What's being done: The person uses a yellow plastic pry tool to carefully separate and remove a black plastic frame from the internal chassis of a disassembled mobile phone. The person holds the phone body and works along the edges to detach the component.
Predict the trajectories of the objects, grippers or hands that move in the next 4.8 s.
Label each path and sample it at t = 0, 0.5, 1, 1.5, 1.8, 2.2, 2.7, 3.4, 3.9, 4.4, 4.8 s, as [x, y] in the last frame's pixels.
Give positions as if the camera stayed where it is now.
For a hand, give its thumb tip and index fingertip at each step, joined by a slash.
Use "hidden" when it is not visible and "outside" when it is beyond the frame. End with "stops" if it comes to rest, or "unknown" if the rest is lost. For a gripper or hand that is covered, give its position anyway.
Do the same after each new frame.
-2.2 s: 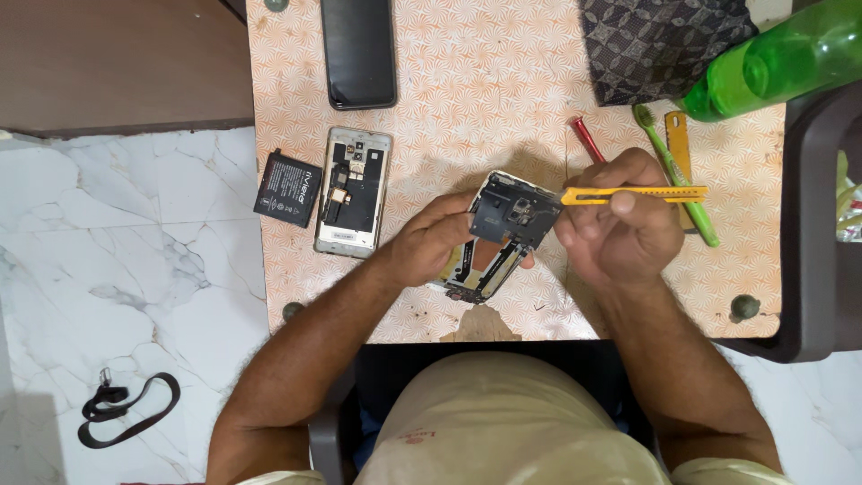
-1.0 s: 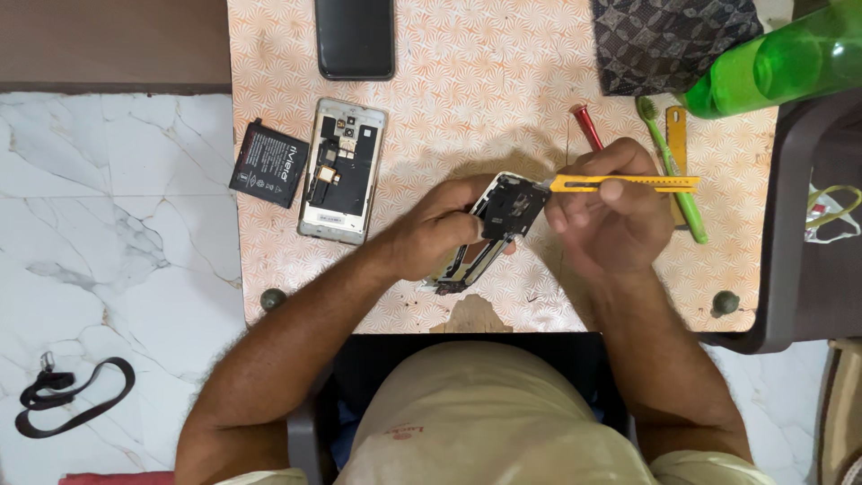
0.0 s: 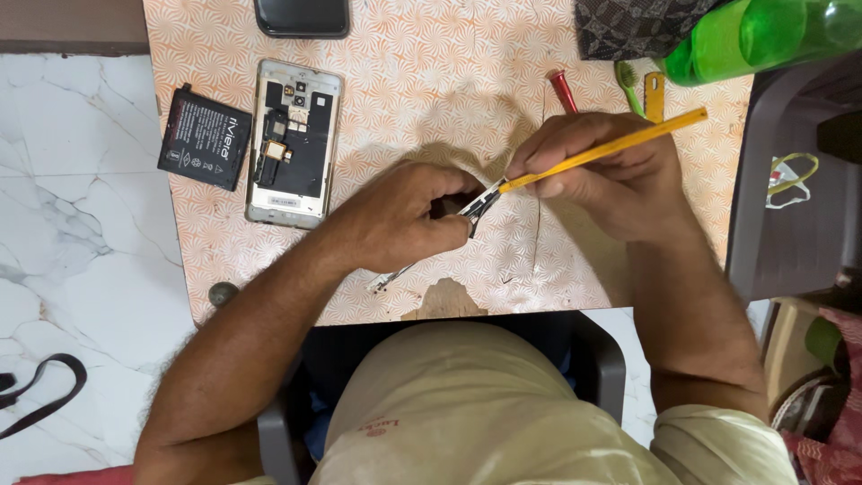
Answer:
yellow utility knife: [603, 150] [595, 151] [596, 167] [588, 145] [581, 139] [577, 136] [639, 75] [579, 119] [577, 124] stops
phone chassis with exposed circuit board: [446, 232] [444, 234] [445, 236] [444, 239] [442, 241] [448, 243] [452, 221] [460, 177] [469, 171] stops
black plastic frame cover: [482, 212] [482, 212] [482, 216] [484, 225] [485, 227] [494, 230] [484, 185] [467, 120] [483, 126] [492, 127] [519, 75]
left hand: [463, 227]/[477, 213] [462, 229]/[469, 220] [464, 230]/[463, 227] [469, 237]/[479, 218] [470, 242]/[479, 220] [476, 243]/[482, 220] [462, 204]/[495, 206] [441, 146]/[506, 122] [454, 145]/[484, 143] [464, 148]/[495, 141] [468, 146]/[507, 131]
right hand: [546, 190]/[538, 170] [541, 188]/[534, 168] [538, 196]/[530, 182] [538, 186]/[528, 176] [535, 184]/[525, 174] [537, 183]/[530, 181] [600, 130]/[601, 84] [550, 168]/[584, 113] [499, 182]/[531, 99] [520, 169]/[538, 110] [557, 107]/[558, 91]

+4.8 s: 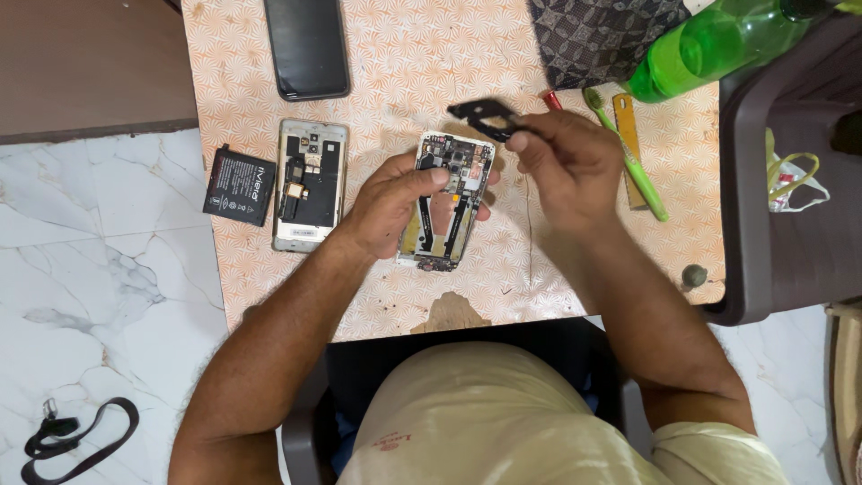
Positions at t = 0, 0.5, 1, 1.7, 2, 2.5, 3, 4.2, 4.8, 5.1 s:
phone chassis with exposed circuit board: [446, 201] [453, 217] [477, 220] [466, 211] [472, 198] [474, 195] [472, 201] [470, 210] stops
black plastic frame cover: [486, 119] [496, 112] [303, 166] [310, 168] stops
left hand: [443, 174]/[477, 161] [458, 189]/[482, 181] [474, 175]/[494, 169] [466, 176]/[484, 174] [458, 169]/[478, 160] [452, 216]/[475, 179] [448, 218]/[473, 186] [458, 205]/[473, 186] stops
right hand: [513, 137]/[512, 125] [502, 118]/[498, 102] [295, 178]/[290, 180] [386, 137]/[389, 111] [473, 160]/[468, 115] [503, 172]/[493, 137] [509, 186]/[502, 153] [481, 170]/[482, 164] [476, 185]/[479, 162] [479, 186]/[479, 165]

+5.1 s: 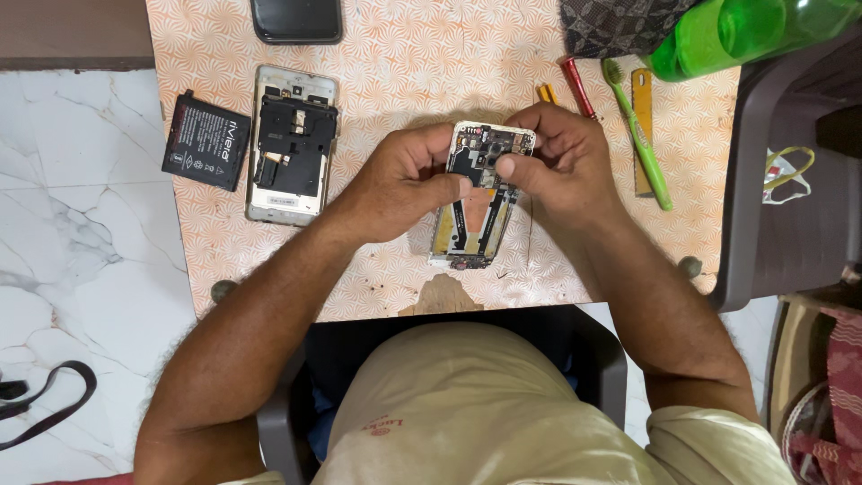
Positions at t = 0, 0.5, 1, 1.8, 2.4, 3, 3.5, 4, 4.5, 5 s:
left hand: [469, 183]/[487, 162] [464, 178]/[474, 173] [459, 164]/[470, 160] [438, 160]/[468, 143] [435, 174]/[471, 146] [438, 174]/[474, 149] [440, 179]/[476, 151] [439, 176]/[474, 155] [454, 173]/[468, 139] [455, 176]/[467, 140]
right hand: [497, 165]/[498, 139] [503, 171]/[498, 151] [531, 176]/[496, 145] [516, 161]/[496, 127] [515, 152]/[496, 115] [522, 158]/[505, 121] [522, 160]/[501, 117] [526, 164]/[506, 124] [529, 183]/[506, 133] [516, 186]/[501, 135]

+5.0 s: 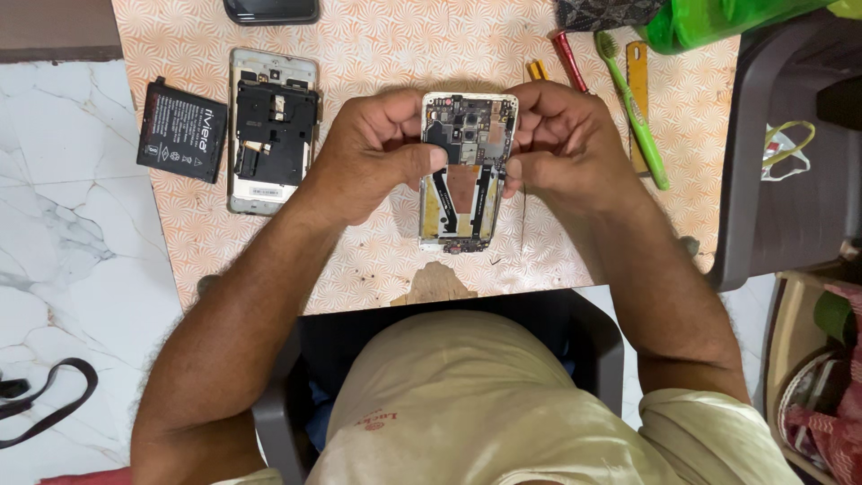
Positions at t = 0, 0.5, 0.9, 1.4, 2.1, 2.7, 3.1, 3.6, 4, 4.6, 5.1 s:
yellow utility knife: [554, 113] [554, 113] [554, 113] [585, 115] [588, 222] [538, 258] [532, 255] [517, 265] [506, 265] [501, 263] [495, 262]
phone chassis with exposed circuit board: [465, 170] [433, 161] [432, 146] [431, 143] [446, 149] [446, 152] [444, 157] stops
left hand: [446, 157]/[459, 118] [437, 141]/[446, 108] [434, 123]/[440, 90] [431, 119]/[435, 106] [452, 127]/[448, 112] [454, 144]/[433, 114] [446, 170]/[442, 146] [453, 239]/[453, 214] [450, 232]/[452, 212] [449, 233]/[452, 217] [448, 231]/[447, 224]
right hand: [510, 166]/[494, 112] [628, 50]/[636, 20] [577, 118]/[585, 106] [580, 133]/[577, 113] [580, 215]/[591, 205] [524, 276]/[530, 257] [527, 264]/[532, 254] [513, 267]/[518, 260] [504, 266]/[505, 261] [503, 269]/[501, 261] [497, 273]/[495, 264]

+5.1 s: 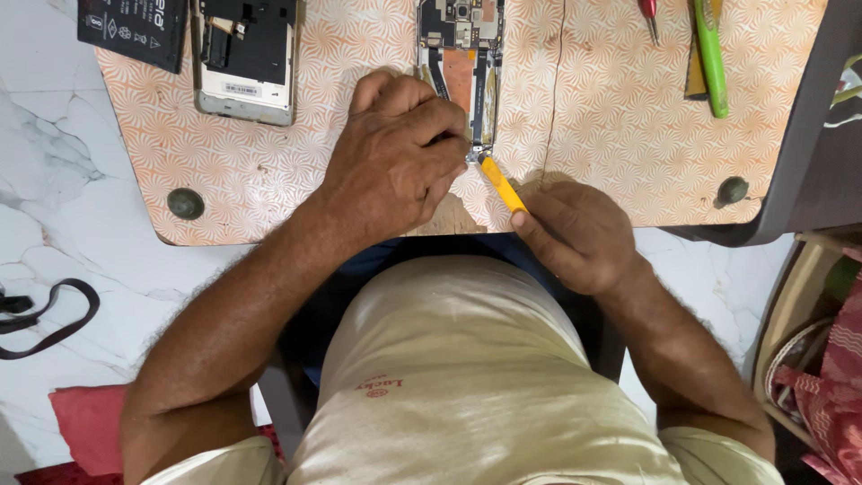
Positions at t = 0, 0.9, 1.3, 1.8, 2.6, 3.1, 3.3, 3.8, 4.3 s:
yellow utility knife: [520, 213] [537, 225] [542, 216] [532, 217] [528, 215] [528, 214] [534, 209] [547, 210] [598, 184]
right hand: [519, 222]/[518, 213] [536, 223]/[542, 214] [541, 222]/[545, 201] [526, 224]/[536, 201] [522, 226]/[535, 201] [522, 226]/[533, 199] [532, 222]/[536, 197] [553, 223]/[551, 197] [594, 201]/[608, 177]

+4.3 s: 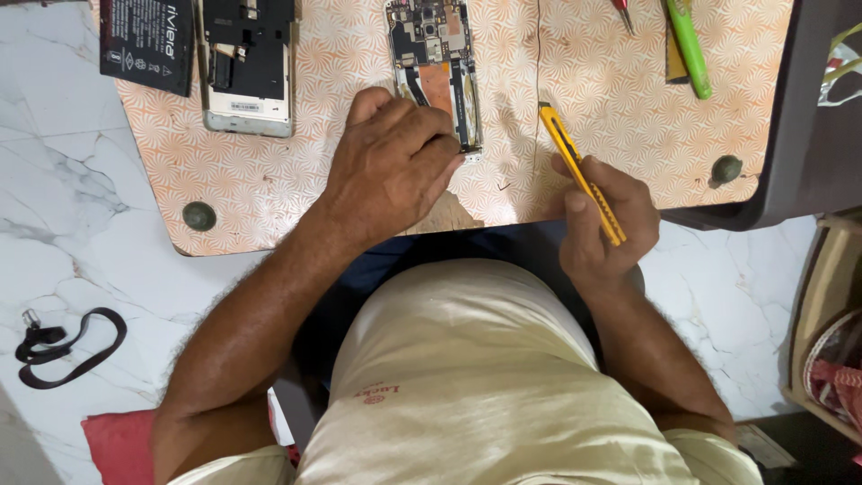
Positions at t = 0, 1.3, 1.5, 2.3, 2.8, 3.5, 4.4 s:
yellow utility knife: [582, 174] [514, 108] [515, 105] [519, 103] [545, 121] [485, 137] [532, 214]
phone chassis with exposed circuit board: [434, 74] [437, 82] [434, 80] [430, 84] [431, 85] stops
left hand: [460, 163]/[454, 151] [446, 178]/[455, 153] [443, 184]/[452, 158] [443, 192]/[452, 167] [446, 192]/[448, 169] [445, 184]/[444, 168] [448, 185]/[444, 168]
right hand: [579, 191]/[592, 166] [482, 142]/[495, 106] [480, 141]/[497, 105] [478, 144]/[500, 103] [535, 151]/[544, 112] [481, 167]/[466, 154] [522, 214]/[514, 200]

